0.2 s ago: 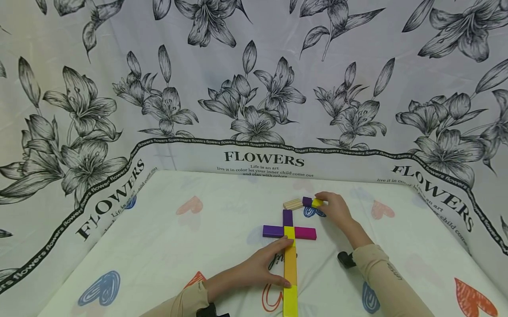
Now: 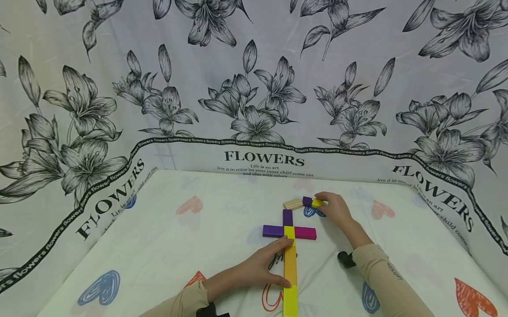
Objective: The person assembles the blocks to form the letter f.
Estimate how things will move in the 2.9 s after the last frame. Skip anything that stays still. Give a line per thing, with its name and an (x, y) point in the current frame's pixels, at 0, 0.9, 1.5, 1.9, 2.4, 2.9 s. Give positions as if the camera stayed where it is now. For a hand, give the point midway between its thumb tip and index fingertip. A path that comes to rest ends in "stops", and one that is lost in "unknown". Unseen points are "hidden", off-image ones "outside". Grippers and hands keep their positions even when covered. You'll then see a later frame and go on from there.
small green cube: hidden hidden (340, 205) (340, 207) (332, 206) (327, 208)
right hand: (312, 202) (320, 200) (335, 205) (338, 206) (331, 206) (324, 208)

